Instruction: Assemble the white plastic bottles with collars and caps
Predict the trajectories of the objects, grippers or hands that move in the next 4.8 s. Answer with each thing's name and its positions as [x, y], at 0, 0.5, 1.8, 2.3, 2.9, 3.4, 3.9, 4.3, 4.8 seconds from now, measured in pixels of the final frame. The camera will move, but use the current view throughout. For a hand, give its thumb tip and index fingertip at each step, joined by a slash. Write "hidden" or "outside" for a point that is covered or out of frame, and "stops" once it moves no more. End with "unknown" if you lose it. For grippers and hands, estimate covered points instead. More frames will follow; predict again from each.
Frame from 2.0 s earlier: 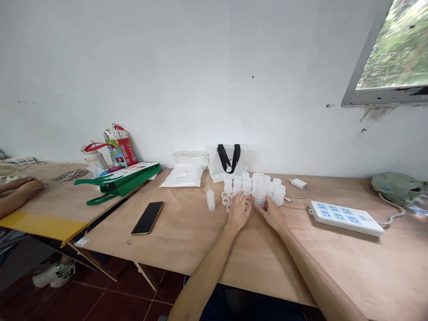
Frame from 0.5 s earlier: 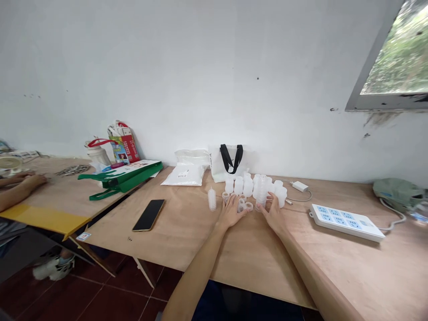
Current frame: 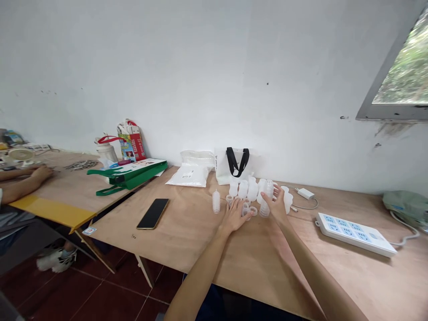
stack of clear plastic caps: [266, 201] [268, 204] [267, 203] [264, 203] [267, 204] [272, 207] [272, 208] [258, 206] [258, 199]
right hand: [263, 193]/[273, 185] [264, 191]/[265, 193] [260, 201]/[266, 195] [256, 195]/[260, 192] [261, 191]/[263, 192] [271, 193]/[272, 193] [268, 200]/[274, 196] [251, 207]/[256, 200] [251, 195]/[255, 191]

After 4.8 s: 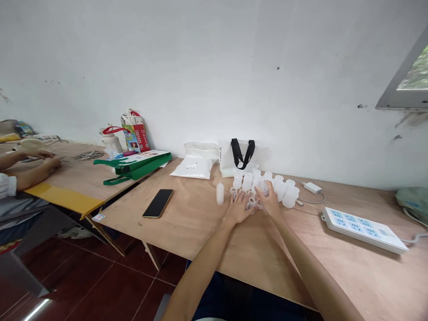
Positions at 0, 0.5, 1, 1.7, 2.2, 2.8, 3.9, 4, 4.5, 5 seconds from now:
stack of clear plastic caps: [262, 192] [275, 200] [272, 200] [274, 206] [274, 206] [276, 208] [285, 213] [285, 214] [278, 220] [267, 214]
left hand: [256, 207]/[253, 197] [257, 208]/[253, 197] [257, 208]/[253, 196] [274, 219]/[266, 204] [277, 229]/[268, 205] [277, 231]/[269, 204] [275, 230]/[273, 215] [274, 230]/[275, 212] [272, 227]/[275, 211] [268, 222]/[270, 220]
right hand: [256, 187]/[260, 184] [270, 188]/[274, 187] [265, 184]/[269, 186] [269, 189]/[271, 191] [275, 190]/[276, 194] [285, 190]/[280, 195] [288, 209]/[288, 205] [287, 211]/[288, 205] [271, 223]/[277, 213] [261, 216]/[263, 207]

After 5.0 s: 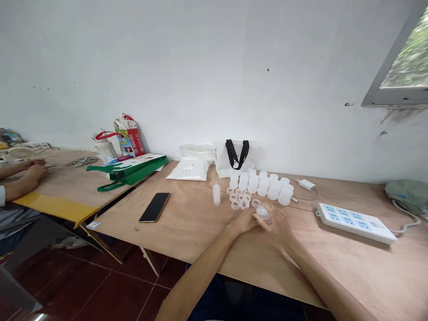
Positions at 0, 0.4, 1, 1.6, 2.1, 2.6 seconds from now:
stack of clear plastic caps: [263, 213] [262, 200] [273, 207] [270, 202] stops
right hand: [258, 215]/[259, 206] [254, 199]/[258, 193] [274, 195]/[272, 195] [262, 206]/[263, 202] [262, 216]/[263, 212] [263, 209]/[267, 209]

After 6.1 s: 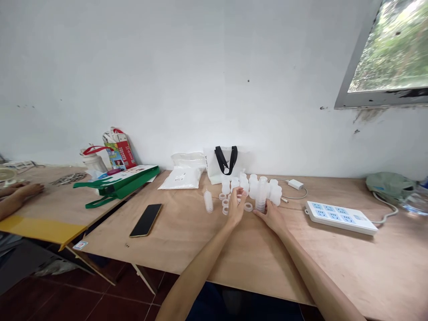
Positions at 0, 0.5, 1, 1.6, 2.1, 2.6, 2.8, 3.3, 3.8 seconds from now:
white plastic collar ring: hidden hidden hidden hidden [239, 210] [240, 213] [242, 211] [242, 211] [236, 221]
left hand: [244, 192]/[244, 190] [237, 206]/[237, 199] [240, 212]/[240, 203] [237, 212]/[239, 201] [236, 215]/[240, 205] [230, 212]/[237, 201] [230, 212]/[235, 203] [235, 209]/[238, 203] [212, 198]/[200, 187]
right hand: [255, 210]/[261, 205] [261, 204]/[263, 203] [247, 218]/[243, 215] [245, 218]/[239, 205] [242, 217]/[239, 212] [241, 218]/[242, 217] [243, 216]/[243, 216] [243, 215]/[245, 217] [237, 225]/[239, 224]

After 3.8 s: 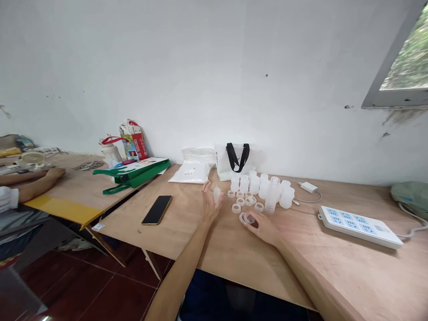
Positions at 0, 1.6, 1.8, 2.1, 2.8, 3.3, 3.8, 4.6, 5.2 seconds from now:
white plastic collar ring: [244, 218] [235, 230] [236, 229] [236, 230] [235, 228] [237, 228] [237, 227] [238, 232] [238, 232]
white plastic collar ring: [249, 218] [236, 225] [236, 225] [236, 225] [235, 224] [237, 224] [240, 219] stops
clear silicone nipples: [217, 191] [218, 191] [215, 190] [212, 189] [218, 211] [221, 215] [220, 217] [219, 221] [219, 229]
left hand: [221, 193]/[210, 182] [222, 192]/[221, 189] unknown
right hand: [245, 222]/[247, 222] [239, 229]/[238, 227] [239, 229]/[238, 227] [240, 229]/[238, 227] [239, 229]/[238, 227] [239, 231]/[238, 229] [242, 224]/[243, 225] [235, 237]/[235, 235] [240, 227]/[237, 224]

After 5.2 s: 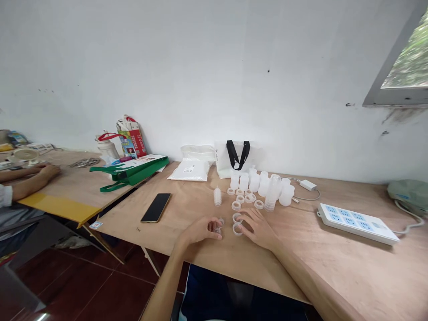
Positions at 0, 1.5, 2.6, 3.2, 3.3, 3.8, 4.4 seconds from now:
white plastic bottle: [286, 195] [287, 196] [259, 228] [258, 225] [257, 226] [254, 229] [254, 229]
white plastic bottle: [285, 184] [284, 186] [255, 213] stops
left hand: [223, 240]/[223, 231] [215, 210]/[222, 221] [214, 209]/[220, 223] stops
right hand: [240, 225]/[237, 221] [291, 187]/[290, 188] [263, 213]/[263, 215] [261, 215]/[258, 211] [261, 216]/[258, 212] [258, 219]/[254, 215] [260, 198]/[259, 199]

